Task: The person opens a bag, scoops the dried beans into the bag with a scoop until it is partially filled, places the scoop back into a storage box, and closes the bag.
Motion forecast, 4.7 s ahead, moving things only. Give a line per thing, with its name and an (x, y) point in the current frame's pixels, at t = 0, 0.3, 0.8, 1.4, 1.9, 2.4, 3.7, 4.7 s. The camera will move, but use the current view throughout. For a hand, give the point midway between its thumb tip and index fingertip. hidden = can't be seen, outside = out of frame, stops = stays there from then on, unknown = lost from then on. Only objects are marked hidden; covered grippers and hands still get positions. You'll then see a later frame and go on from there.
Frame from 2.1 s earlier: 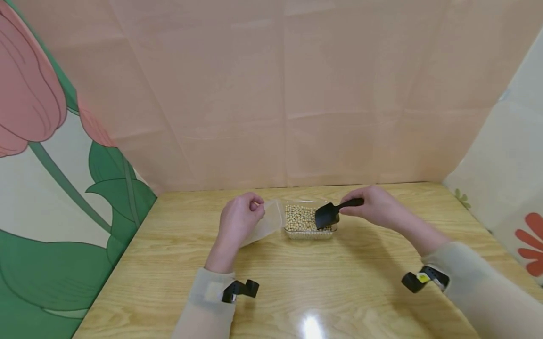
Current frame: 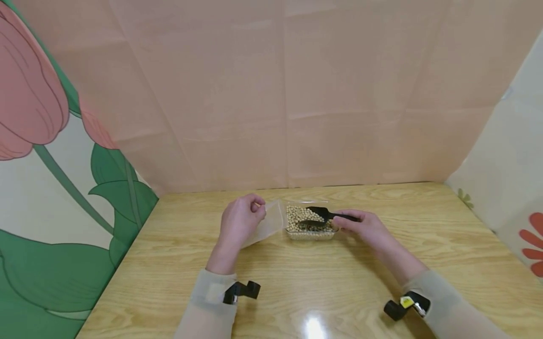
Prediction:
black plastic scoop: (322, 217) (323, 212) (320, 207) (305, 208) (295, 209) (292, 211) (298, 207) (328, 204)
right hand: (344, 216) (346, 214) (345, 211) (333, 208) (319, 209) (314, 212) (320, 210) (351, 205)

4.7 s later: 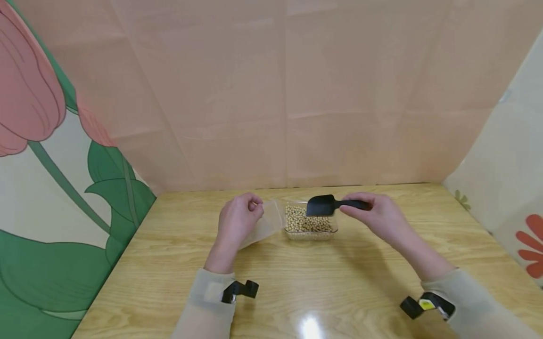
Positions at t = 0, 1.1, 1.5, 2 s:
black plastic scoop: (328, 204) (331, 212) (329, 215) (324, 216)
right hand: (351, 205) (349, 210) (345, 212) (341, 214)

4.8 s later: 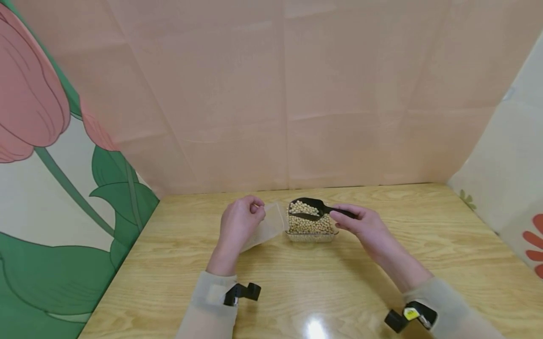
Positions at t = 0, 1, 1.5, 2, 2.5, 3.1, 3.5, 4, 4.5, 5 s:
black plastic scoop: (315, 208) (295, 213) (293, 214) (292, 214) (292, 214) (298, 212) (313, 208) (327, 211) (335, 215) (331, 218)
right hand: (340, 210) (319, 213) (315, 214) (313, 214) (311, 213) (322, 212) (337, 209) (350, 210) (355, 212) (352, 216)

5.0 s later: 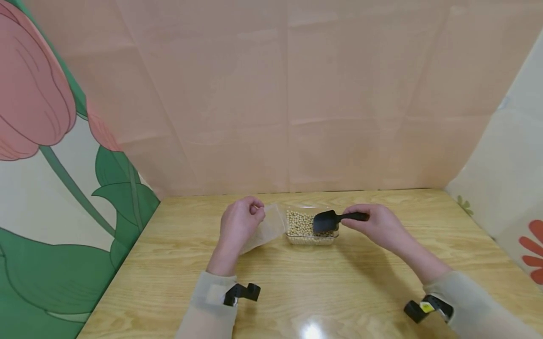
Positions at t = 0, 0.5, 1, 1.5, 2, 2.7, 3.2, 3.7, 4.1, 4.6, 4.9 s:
black plastic scoop: (332, 220) (331, 223) (325, 224) (322, 226) (316, 226) (315, 224) (319, 225) (319, 220) (322, 215) (313, 212) (303, 212)
right hand: (352, 219) (348, 220) (343, 223) (339, 224) (333, 225) (333, 223) (339, 224) (344, 221) (345, 216) (340, 212) (329, 212)

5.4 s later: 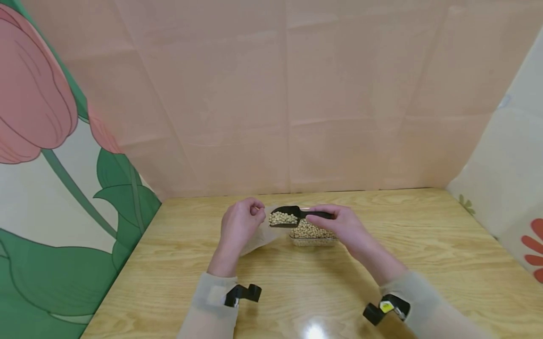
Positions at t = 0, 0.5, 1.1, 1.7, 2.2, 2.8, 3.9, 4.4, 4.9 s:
black plastic scoop: (293, 216) (288, 217) (287, 215) (297, 210) (321, 207) (334, 214) (339, 216) (331, 220) (325, 222)
right hand: (317, 215) (310, 216) (306, 214) (320, 210) (344, 207) (354, 212) (357, 213) (348, 218) (342, 220)

